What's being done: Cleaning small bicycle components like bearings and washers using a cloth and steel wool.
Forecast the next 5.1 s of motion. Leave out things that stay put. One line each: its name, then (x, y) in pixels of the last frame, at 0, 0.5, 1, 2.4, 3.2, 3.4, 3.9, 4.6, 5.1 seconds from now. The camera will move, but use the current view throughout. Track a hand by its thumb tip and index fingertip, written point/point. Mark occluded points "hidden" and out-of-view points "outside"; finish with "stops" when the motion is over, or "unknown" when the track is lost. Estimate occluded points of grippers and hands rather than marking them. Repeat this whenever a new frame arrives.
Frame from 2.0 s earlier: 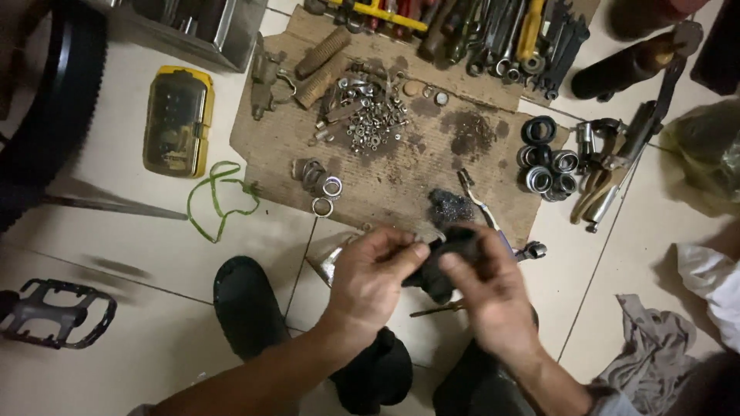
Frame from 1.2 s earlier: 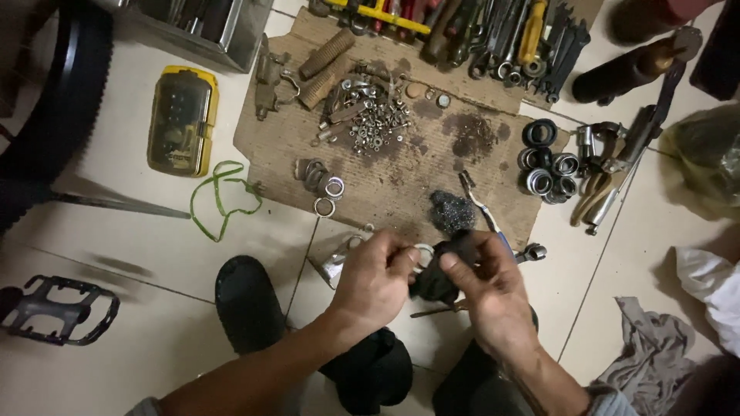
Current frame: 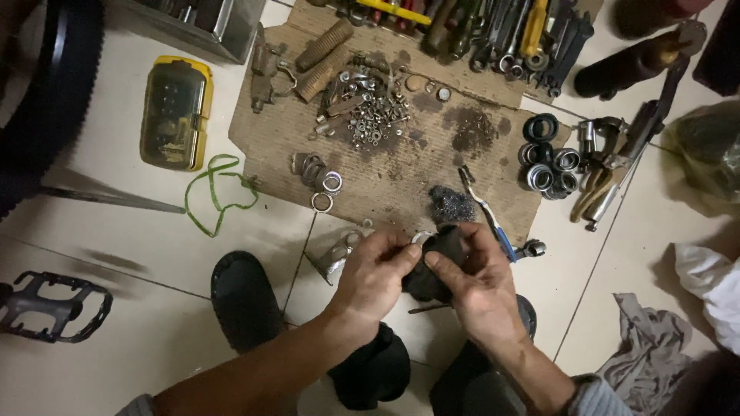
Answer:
flat silver notched washer: (422, 240) (421, 247) (428, 250) (419, 234) (437, 253) (409, 232) (396, 232) (409, 248) (419, 261)
small dark cloth scrap: (437, 265) (465, 254) (456, 253) (430, 305) (457, 285) (434, 301) stops
large black cloth: (372, 366) (372, 366) (372, 366) (372, 366) (372, 366) (372, 366) (356, 356) (391, 323) (419, 306)
left hand: (412, 252)/(413, 247) (416, 248)/(414, 242) (417, 254)/(420, 244) (421, 261)/(418, 247) (436, 272)/(432, 261) (415, 245)/(410, 235) (387, 235)/(388, 229) (400, 274)/(406, 266) (409, 263)/(412, 254)
right hand: (430, 262)/(438, 231) (463, 243)/(476, 216) (461, 247)/(454, 239) (435, 303)/(426, 296) (453, 269)/(450, 270) (426, 301)/(428, 279) (403, 376)/(406, 371) (419, 284)/(415, 262) (462, 254)/(455, 252)

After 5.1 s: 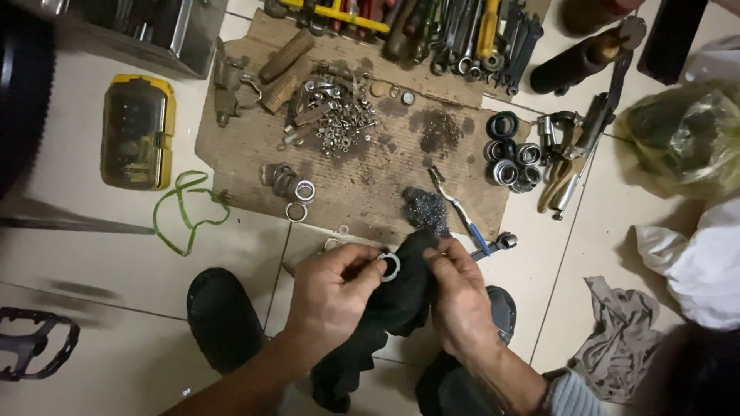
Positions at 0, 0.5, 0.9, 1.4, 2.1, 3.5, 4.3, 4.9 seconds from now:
flat silver notched washer: (387, 267) (400, 278) (389, 269) (380, 258) hidden (383, 280) (376, 266) (371, 256)
large black cloth: (382, 312) (364, 317) (374, 310) (378, 317) (386, 292) (382, 307) (362, 299) (380, 290)
left hand: (377, 269)/(380, 261) (387, 276)/(392, 273) (374, 272)/(383, 267) (377, 256)/(373, 254) (388, 277)/(390, 276) (375, 280)/(380, 274) (365, 279)/(376, 262) (366, 266)/(366, 256)
right hand: (429, 256)/(423, 255) (453, 266)/(436, 257) (451, 253)/(437, 255) (418, 296)/(402, 277) (413, 260)/(398, 268) (422, 294)/(407, 264) (399, 283)/(389, 282) (441, 255)/(423, 241)

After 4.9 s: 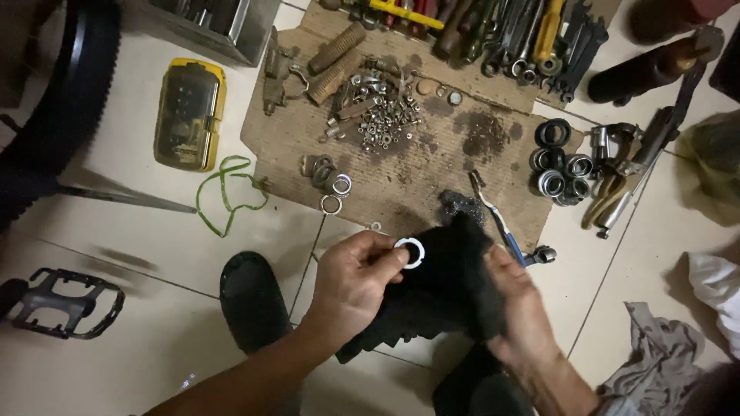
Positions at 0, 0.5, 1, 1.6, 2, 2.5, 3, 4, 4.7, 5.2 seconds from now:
flat silver notched washer: (408, 253) (416, 253) hidden hidden hidden hidden hidden (452, 285) (483, 274) (503, 266)
large black cloth: (430, 291) (426, 290) (432, 287) (431, 294) (412, 296) (415, 295) (430, 294) (407, 310) (416, 317) (414, 310)
left hand: (402, 262)/(403, 253) (409, 261)/(411, 256) (413, 278)/(419, 270) (413, 274)/(416, 272) (398, 282)/(406, 276) (403, 276)/(411, 270) (416, 280)/(419, 274) (405, 282)/(407, 253) (419, 306)/(422, 273) (398, 295)/(393, 275)
right hand: (479, 259)/(461, 243) (459, 252)/(445, 251) (448, 270)/(442, 268) (456, 265)/(441, 263) (424, 289)/(420, 267) (438, 290)/(438, 252) (450, 275)/(441, 259) (449, 289)/(445, 290) (438, 298)/(440, 305) (499, 270)/(490, 267)

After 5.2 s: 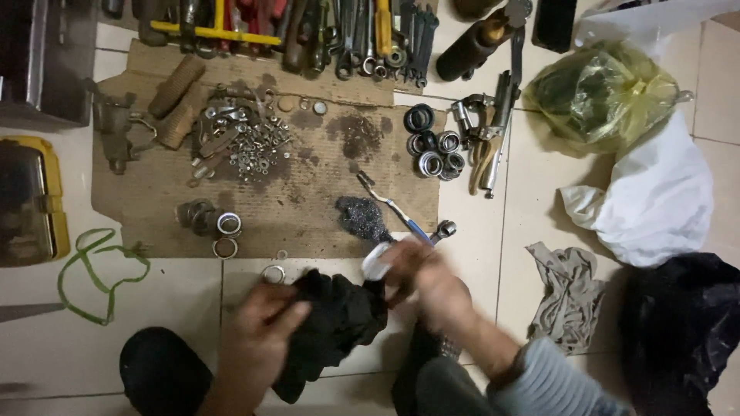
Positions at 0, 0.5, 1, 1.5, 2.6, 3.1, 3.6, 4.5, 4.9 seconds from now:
flat silver notched washer: (377, 261) (456, 153) (428, 149) stops
large black cloth: (326, 327) (332, 323) (323, 328) (302, 343) (310, 347) stops
shiny steel bearing race ring: (224, 247) (224, 247) (224, 247) (215, 249) (265, 250) (280, 261) (294, 267) (290, 259) (261, 255)
dark ball bearing cage ring: hidden hidden hidden hidden (252, 252) (268, 262) (284, 265) (285, 259) (295, 246)
left hand: (308, 318)/(299, 300) (321, 342)/(322, 325) (300, 308)/(303, 295) (218, 268)/(208, 252) (241, 267)/(245, 256) (254, 267)/(261, 258) (279, 271)/(285, 271) (276, 267)/(277, 265) (248, 262)/(253, 258)
right hand: (389, 262)/(382, 261) (448, 169)/(451, 158) (332, 338)/(321, 311) (331, 355)/(322, 343) (344, 267)/(350, 247) (303, 281)/(297, 257) (302, 266)/(301, 259) (305, 256)/(307, 252) (307, 245)/(312, 241)

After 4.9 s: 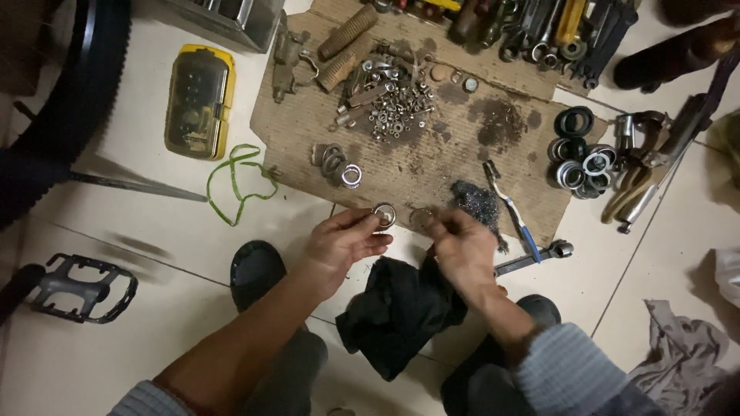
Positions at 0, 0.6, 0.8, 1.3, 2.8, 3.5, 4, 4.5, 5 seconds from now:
shiny steel bearing race ring: (383, 215) (374, 213) (377, 212) (419, 202) (470, 213) hidden hidden hidden (486, 232)
steel wool pad: (476, 206) (476, 206) (470, 205) (473, 202) (491, 204) (480, 213) (488, 218) (498, 221) (511, 213)
left hand: (376, 218)/(378, 215) (366, 213)/(369, 210) (372, 213)/(373, 211) (421, 212)/(419, 207) (457, 229)/(462, 217) (445, 234)/(457, 234) (444, 239)/(457, 232) (460, 251)/(472, 237) (465, 257)/(477, 237)
right hand: (432, 221)/(435, 219) (419, 220)/(427, 217) (454, 221)/(477, 192) (455, 220)/(472, 182) (501, 190)/(488, 192) (464, 219)/(475, 209) (447, 235)/(468, 205) (477, 236)/(480, 205) (510, 213)/(504, 210)

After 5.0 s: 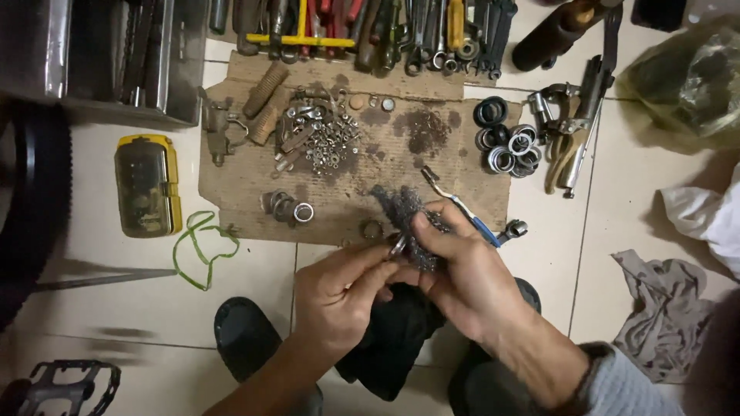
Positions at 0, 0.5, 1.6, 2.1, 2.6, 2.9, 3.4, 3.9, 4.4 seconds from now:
steel wool pad: (413, 222) (421, 219) (405, 240) (406, 240) (420, 225) (403, 253) (422, 230) (430, 225) (428, 228)
left hand: (390, 271)/(394, 250) (401, 275)/(400, 255) (389, 281)/(392, 274) (393, 282)/(398, 258) (389, 277)/(398, 256) (390, 277)/(394, 259) (396, 273)/(405, 255) (378, 254)/(392, 241) (375, 251)/(387, 238)
right hand: (420, 220)/(415, 219) (409, 239)/(407, 222) (404, 262)/(396, 236) (400, 268)/(398, 233) (420, 239)/(410, 217) (399, 276)/(392, 239) (419, 242)/(410, 234) (449, 220)/(424, 202) (439, 245)/(431, 214)

